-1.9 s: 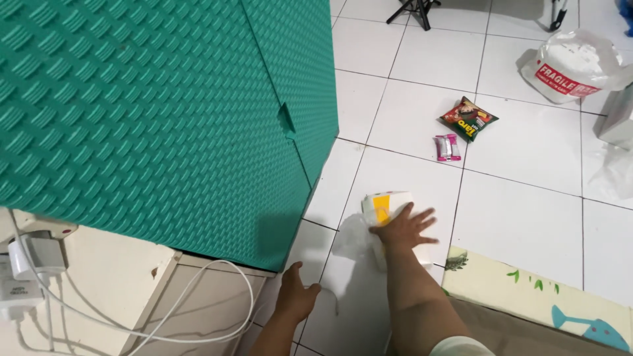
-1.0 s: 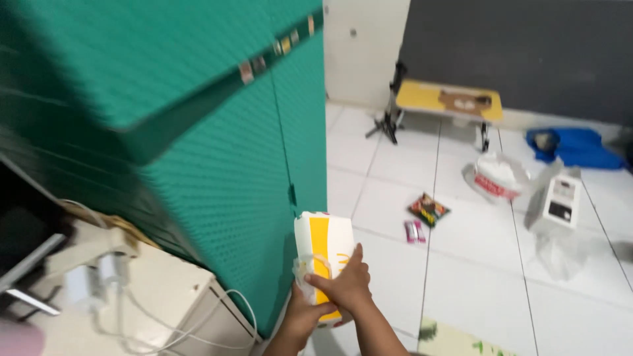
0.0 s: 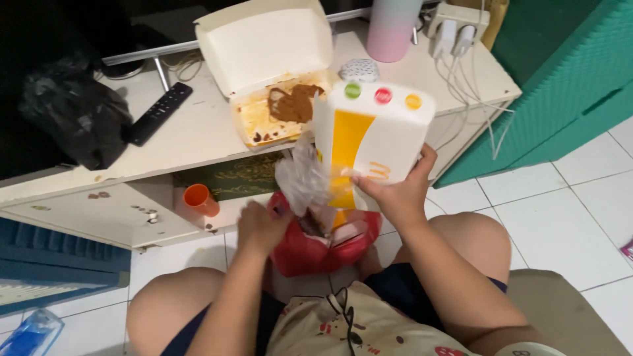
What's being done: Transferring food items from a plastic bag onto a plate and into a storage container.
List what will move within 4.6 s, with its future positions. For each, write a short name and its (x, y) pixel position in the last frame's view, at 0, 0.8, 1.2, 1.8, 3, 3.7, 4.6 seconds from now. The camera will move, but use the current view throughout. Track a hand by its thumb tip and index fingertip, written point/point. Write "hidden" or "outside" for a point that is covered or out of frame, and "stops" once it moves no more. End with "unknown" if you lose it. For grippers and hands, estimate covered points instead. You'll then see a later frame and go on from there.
white and yellow McDonald's box with clear plastic wrap: (370, 146) (328, 210) (322, 204) (305, 214) (337, 214) stops
red plastic bag: (324, 240) (312, 224) (318, 207) (312, 215) (328, 227) (332, 219) (332, 219)
left hand: (295, 214)/(262, 210) (274, 209)/(276, 198) (280, 219)/(286, 203) (269, 209)/(272, 199) (287, 206)/(256, 193) (298, 203)/(271, 186) (347, 196)/(336, 173)
right hand: (357, 177)/(412, 143) (345, 219)/(332, 195) (292, 229)/(286, 213) (316, 240)/(299, 235) (382, 168)/(384, 164) (376, 171)/(378, 166) (364, 177)/(364, 173)

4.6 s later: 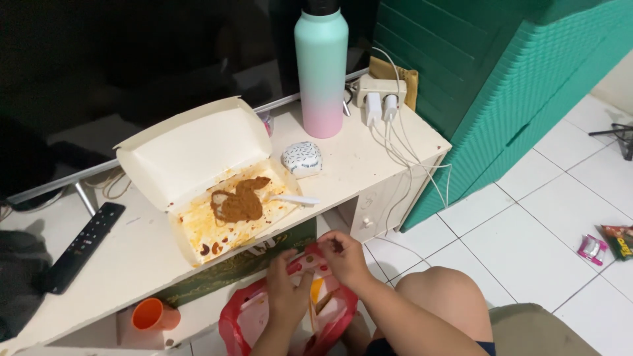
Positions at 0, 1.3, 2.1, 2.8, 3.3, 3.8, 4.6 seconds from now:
left hand: (309, 271)/(292, 252) (341, 264)/(337, 251) (325, 265)/(311, 246) (329, 263)/(313, 243) (329, 261)/(312, 241) (328, 258)/(310, 239) (373, 258)/(357, 233)
right hand: (321, 246)/(320, 242) (332, 242)/(333, 237) (330, 241)/(329, 240) (334, 241)/(333, 241) (338, 242)/(336, 240) (343, 236)/(339, 237) (409, 214)/(410, 205)

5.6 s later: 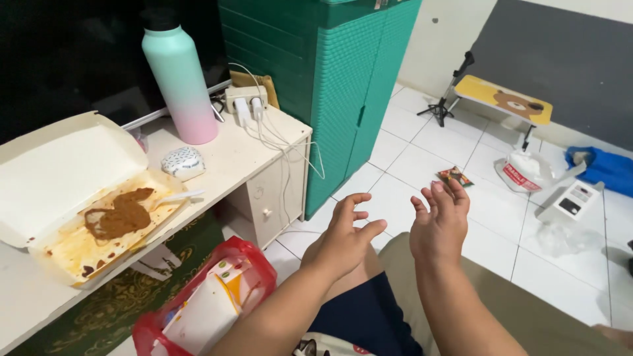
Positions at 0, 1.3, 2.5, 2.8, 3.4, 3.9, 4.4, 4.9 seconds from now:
lime green plate: hidden (406, 246) (226, 312) (225, 310) (222, 299) (233, 294) (232, 288) (240, 292)
piece of fried chicken: (119, 217) (119, 217) (128, 231) (118, 237) (112, 211) (130, 220) (130, 195) (146, 339)
left hand: (385, 224)/(369, 198) (336, 273)/(337, 227) outside/(159, 323) outside/(155, 324) (174, 355)/(163, 312) (182, 346)/(173, 304) (185, 340)/(176, 304) (182, 344)/(176, 303)
right hand: (440, 189)/(452, 179) (489, 255)/(466, 209) (169, 231)/(150, 200) (160, 243)/(147, 213) (154, 209)/(145, 182) (166, 223)/(143, 190) (164, 192)/(145, 165) (221, 306)/(176, 308)

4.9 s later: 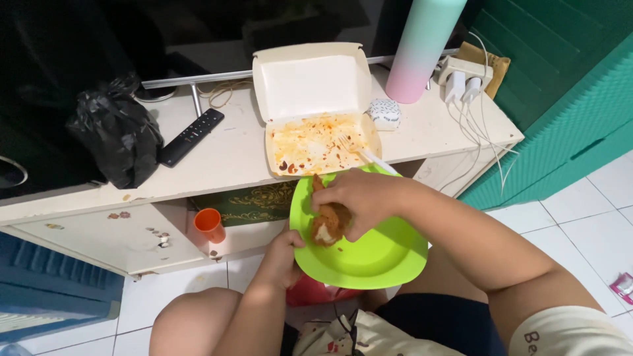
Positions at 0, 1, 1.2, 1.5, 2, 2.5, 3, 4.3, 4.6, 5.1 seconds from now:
sauce-stained McDonald's clamshell box: (316, 114) (316, 114) (316, 114) (316, 114) (316, 114) (327, 112) (311, 83) (355, 180) (354, 203) (334, 232)
lime green plate: (360, 235) (357, 223) (357, 222) (353, 223) (337, 232) (336, 235) (303, 193) (301, 109) stops
piece of fried chicken: (329, 220) (279, 110) stops
rice ball in patterned white wrapper: (385, 114) (382, 113) (387, 110) (400, 134) (348, 229) (311, 108) stops
left hand: (303, 241)/(310, 209) (305, 251)/(314, 221) (305, 250)/(315, 222) (302, 252)/(312, 223) (280, 260)/(293, 228) (277, 257)/(288, 227) (256, 218)/(257, 185) (274, 157)/(288, 156) (313, 206)/(298, 196) (293, 223)/(281, 210)
right hand: (352, 236)/(321, 213) (382, 136)/(368, 101) (389, 133)/(383, 82) (399, 167)/(402, 107) (356, 245)/(341, 200) (370, 147)/(378, 141) (371, 123)/(365, 118) (414, 153)/(381, 157) (405, 167)/(384, 169) (349, 217)/(362, 196)

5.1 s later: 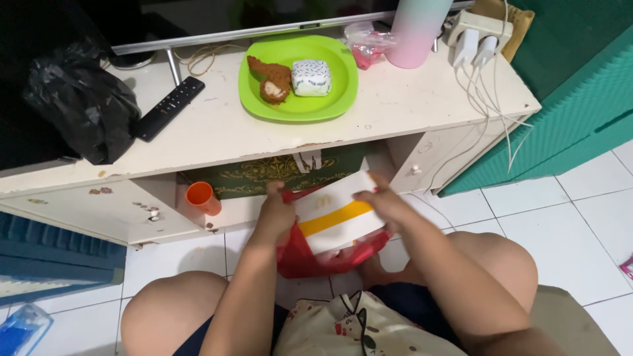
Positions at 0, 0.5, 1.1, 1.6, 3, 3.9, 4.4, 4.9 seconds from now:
red plastic bag: (328, 249) (328, 249) (333, 225) (310, 235) (316, 243) (315, 218) (309, 232) (309, 214)
sauce-stained McDonald's clamshell box: (336, 213) (324, 218) (333, 214) (306, 226) (306, 226) (312, 194) (308, 193) (301, 178)
left hand: (293, 200)/(281, 186) (305, 211)/(298, 183) (311, 234)/(306, 207) (268, 201)/(258, 188) (256, 204)/(257, 190) (317, 243)/(310, 193) (304, 237)/(303, 188) (279, 178)/(275, 162)
right hand: (353, 196)/(368, 173) (317, 218)/(320, 191) (319, 252)/(308, 228) (338, 202)/(347, 177) (369, 209)/(368, 198) (340, 160)/(344, 154) (329, 190)/(321, 172) (311, 209)/(299, 199)

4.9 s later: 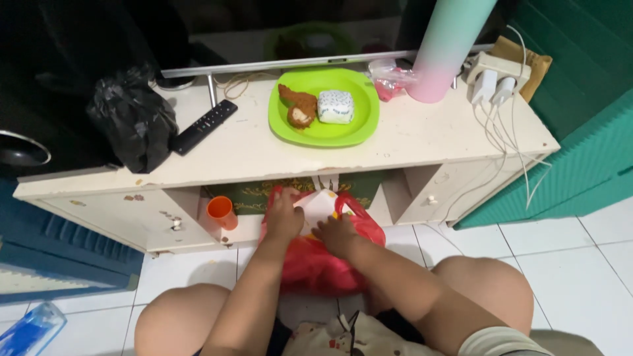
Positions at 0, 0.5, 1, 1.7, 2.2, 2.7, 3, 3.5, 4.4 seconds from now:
red plastic bag: (323, 249) (320, 255) (330, 265) (369, 248) (529, 258) (594, 249) (581, 263) (569, 261) outside
sauce-stained McDonald's clamshell box: (318, 210) (317, 221) (323, 236) (386, 228) (517, 242) (596, 243) (582, 252) (557, 251) outside
left hand: (298, 208)/(295, 193) (287, 197)/(285, 183) (310, 227)/(292, 194) (391, 213)/(376, 195) (499, 224)/(501, 224) (610, 298)/(625, 292) (580, 218)/(576, 198) (612, 206)/(596, 210) outside
right hand: (327, 241)/(315, 231) (329, 234)/(318, 223) (349, 224)/(358, 197) (453, 223)/(446, 218) (611, 249)/(612, 247) outside (622, 212)/(624, 206) (580, 300)/(580, 288) outside

